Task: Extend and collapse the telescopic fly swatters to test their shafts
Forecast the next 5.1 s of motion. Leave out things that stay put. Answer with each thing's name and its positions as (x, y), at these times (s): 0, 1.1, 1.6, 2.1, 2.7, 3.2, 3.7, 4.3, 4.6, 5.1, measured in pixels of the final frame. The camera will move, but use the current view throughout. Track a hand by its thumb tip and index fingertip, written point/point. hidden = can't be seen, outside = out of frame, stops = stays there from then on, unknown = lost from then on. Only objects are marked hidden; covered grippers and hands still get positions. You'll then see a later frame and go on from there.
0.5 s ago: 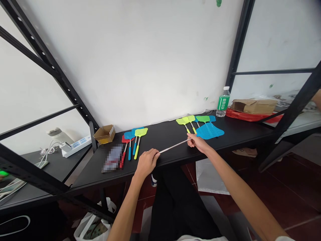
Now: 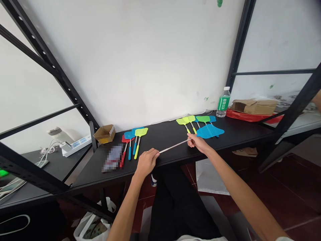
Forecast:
right hand: (187, 134)/(192, 144) (187, 134)/(192, 144) (187, 134)/(191, 144) (186, 133)/(191, 144) (187, 134)/(192, 144) (187, 134)/(192, 144) (185, 136)/(189, 146) (183, 141)/(186, 151) stops

